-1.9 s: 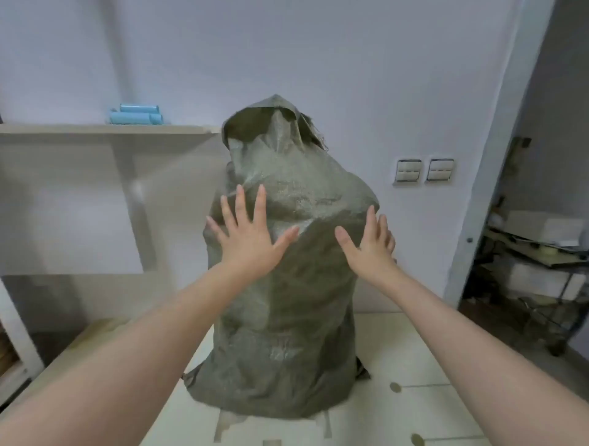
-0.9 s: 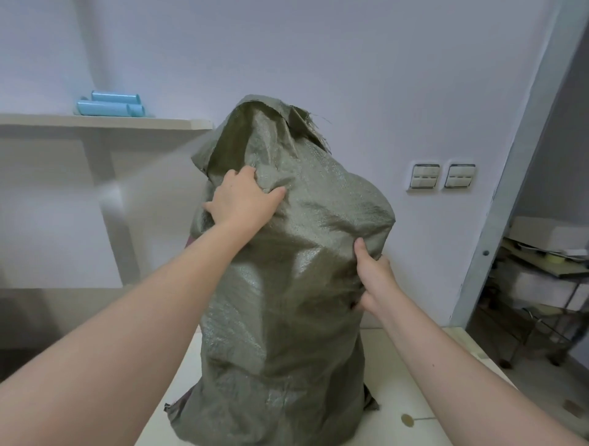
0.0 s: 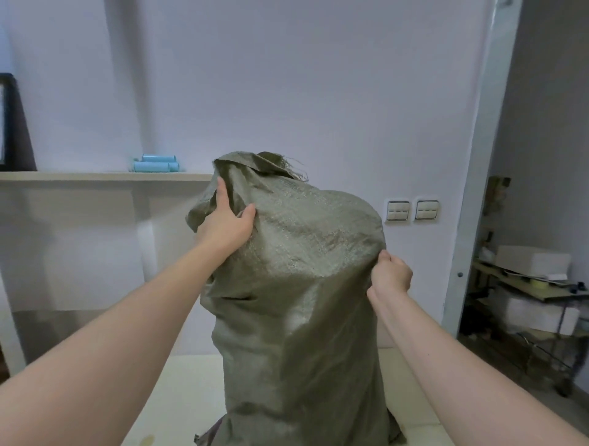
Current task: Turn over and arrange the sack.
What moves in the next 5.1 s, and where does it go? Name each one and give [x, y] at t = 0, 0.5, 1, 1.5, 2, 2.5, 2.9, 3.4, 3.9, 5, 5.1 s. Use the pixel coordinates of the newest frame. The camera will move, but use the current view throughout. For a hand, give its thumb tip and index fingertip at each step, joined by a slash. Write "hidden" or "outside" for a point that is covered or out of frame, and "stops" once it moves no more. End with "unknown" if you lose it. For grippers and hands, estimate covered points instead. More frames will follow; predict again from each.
gray-green woven sack: [296, 308] [309, 313] [301, 320] [299, 319] [312, 349] [302, 367] [290, 358] [296, 357] [303, 357] [294, 358] [292, 356]
left hand: [249, 200]/[220, 179] [276, 214]/[260, 187] [233, 215]/[237, 202] [177, 246]/[186, 240] [200, 303]/[200, 329] [207, 333]/[190, 372] [231, 318]/[200, 344] [222, 324]/[197, 348] [219, 352]/[217, 364] [210, 369]/[210, 378] [209, 370]/[208, 376]
right hand: [385, 252]/[374, 254] [396, 255]/[384, 260] [380, 244]/[376, 253] [323, 208]/[313, 215] [286, 252]/[280, 256] [260, 293]/[256, 291] [304, 320]/[315, 309] [317, 330]/[351, 313] [350, 337]/[367, 340] [390, 348]/[387, 346] [383, 329]/[377, 328]

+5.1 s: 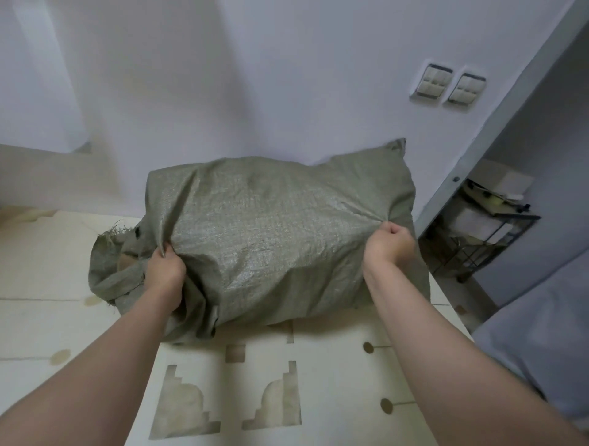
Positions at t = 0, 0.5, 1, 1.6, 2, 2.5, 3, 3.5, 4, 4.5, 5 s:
gray-green woven sack: [271, 239] [342, 213] [370, 191] [345, 209] [344, 208] [346, 212] [329, 216] [259, 205] [280, 196] [290, 185] [295, 151]
left hand: [164, 242]/[164, 248] [227, 265]/[230, 267] [281, 281]/[294, 286] [282, 122]/[242, 138] [307, 84]/[249, 107] [277, 121]/[283, 145] [215, 136]/[223, 143] [98, 74]/[96, 92] [189, 4]/[101, 24] outside/[164, 28] outside
right hand: [389, 226]/[382, 223] [441, 141]/[435, 142] [425, 93]/[417, 95] [373, 157]/[367, 161] [374, 181]/[371, 186] [377, 191]/[376, 197] [410, 150]/[466, 178] [387, 83]/[359, 110] [422, 34]/[421, 86] [427, 59]/[421, 73] outside

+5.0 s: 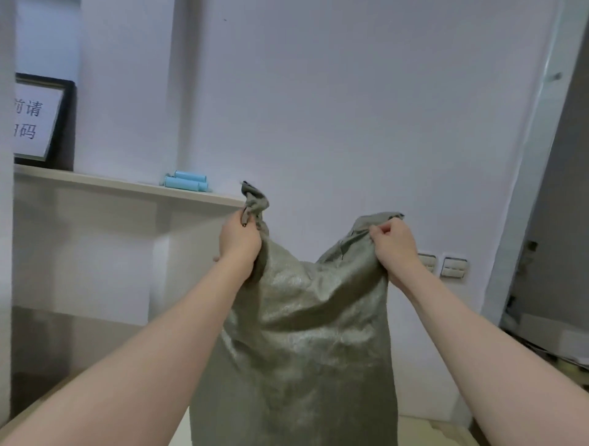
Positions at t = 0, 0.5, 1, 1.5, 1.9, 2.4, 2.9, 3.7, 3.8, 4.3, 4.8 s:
gray-green woven sack: [302, 340] [305, 365] [302, 375] [309, 338] [323, 323] [328, 345] [329, 352] [326, 333] [323, 339] [323, 337] [325, 289]
left hand: [248, 210]/[258, 215] [331, 268]/[289, 250] [306, 320]/[265, 298] [268, 233]/[265, 241] [285, 215]/[277, 222] [331, 228]/[308, 217] [311, 238]/[306, 245] [337, 216]/[309, 196] [359, 242]/[322, 208] [327, 215]/[321, 211] [314, 181]/[308, 175]
right hand: [374, 223]/[374, 230] [361, 255]/[388, 268] [373, 243]/[393, 231] [397, 214]/[387, 231] [391, 208]/[384, 226] [321, 257]/[345, 231] [353, 238]/[354, 257] [355, 212]/[351, 224] [356, 210]/[349, 228] [374, 240]/[369, 253] [387, 191]/[380, 206]

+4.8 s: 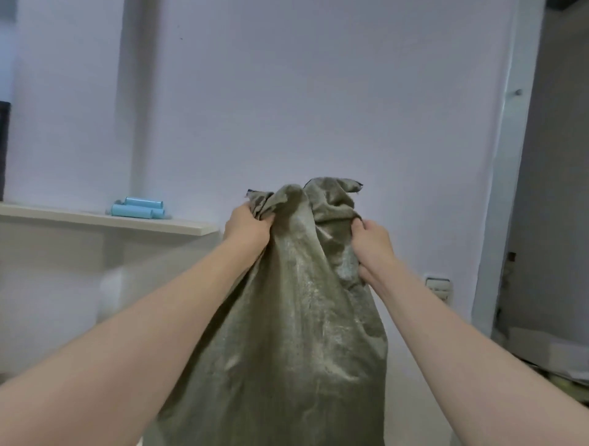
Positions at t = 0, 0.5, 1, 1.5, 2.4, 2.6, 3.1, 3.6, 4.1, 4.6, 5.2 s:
gray-green woven sack: [290, 331] [274, 368] [286, 338] [297, 337] [287, 396] [281, 386] [288, 380] [286, 403] [270, 371] [267, 396] [273, 403]
left hand: [272, 204]/[266, 198] [312, 228]/[288, 233] [241, 213]/[249, 210] [296, 220]/[251, 194] [292, 253]/[266, 249] [276, 231]/[274, 240] [263, 231]/[246, 241] [304, 275]/[281, 252] [264, 199]/[249, 208] [276, 207]/[252, 241] [232, 272]/[231, 282]
right hand: [355, 212]/[349, 229] [298, 243]/[303, 236] [340, 215]/[344, 207] [351, 225]/[347, 252] [303, 264]/[306, 274] [305, 241]/[301, 251] [290, 240]/[303, 252] [293, 263]/[331, 266] [335, 243]/[329, 251] [250, 254]/[277, 213] [303, 275]/[306, 277]

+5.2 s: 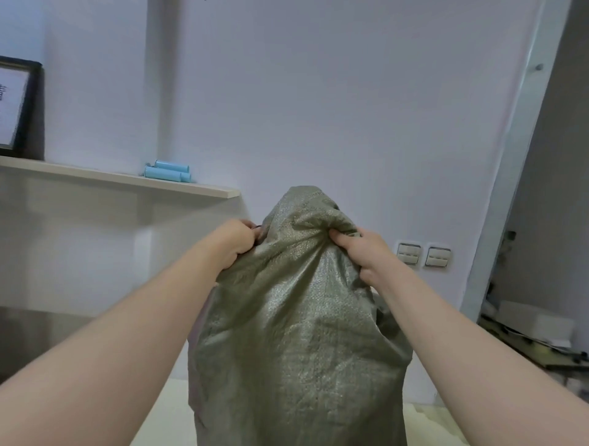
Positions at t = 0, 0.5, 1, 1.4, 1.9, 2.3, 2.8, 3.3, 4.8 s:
gray-green woven sack: [299, 331] [317, 273] [309, 310] [304, 315] [291, 328] [283, 321] [300, 283] [285, 317] [293, 298]
left hand: [265, 227]/[262, 237] [284, 153]/[296, 155] [348, 180]/[306, 145] [327, 202]/[305, 188] [307, 231]/[254, 207] [259, 208]/[256, 211] [298, 169]/[299, 168] [321, 212]/[301, 197] [287, 134]/[295, 161]
right hand: [327, 232]/[328, 234] [359, 160]/[359, 158] [336, 210]/[339, 230] [303, 226]/[334, 165] [315, 222]/[340, 221] [323, 208]/[319, 206] [355, 160]/[347, 154] [318, 202]/[330, 206] [352, 177]/[349, 183]

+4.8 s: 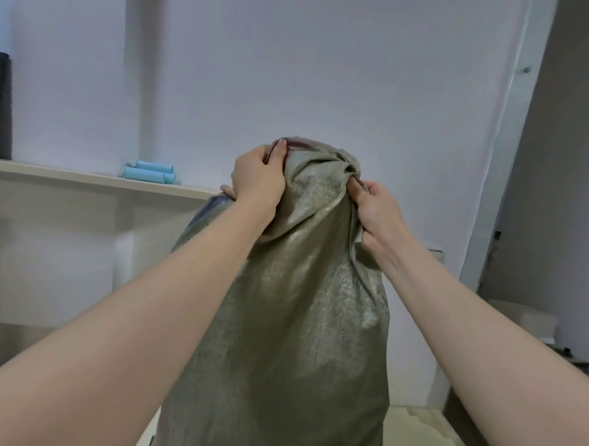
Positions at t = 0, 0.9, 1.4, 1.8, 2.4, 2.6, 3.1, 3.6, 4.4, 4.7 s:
gray-green woven sack: [285, 308] [296, 348] [291, 359] [293, 355] [285, 358] [284, 366] [278, 365] [276, 355] [267, 363] [257, 367]
left hand: [278, 133]/[287, 162] [271, 212]/[265, 231] [302, 226]/[273, 224] [271, 230]/[265, 239] [282, 243]/[273, 241] [268, 248]/[264, 268] [335, 274]/[283, 199] [320, 280]/[297, 200] [294, 290]/[281, 232] [268, 311]/[242, 257]
right hand: [347, 179]/[343, 185] [337, 229]/[334, 246] [301, 263]/[311, 260] [320, 240]/[319, 241] [325, 242]/[322, 239] [312, 243]/[319, 241] [321, 252]/[323, 242] [314, 249]/[319, 248] [306, 264]/[305, 235] [274, 316]/[312, 261]

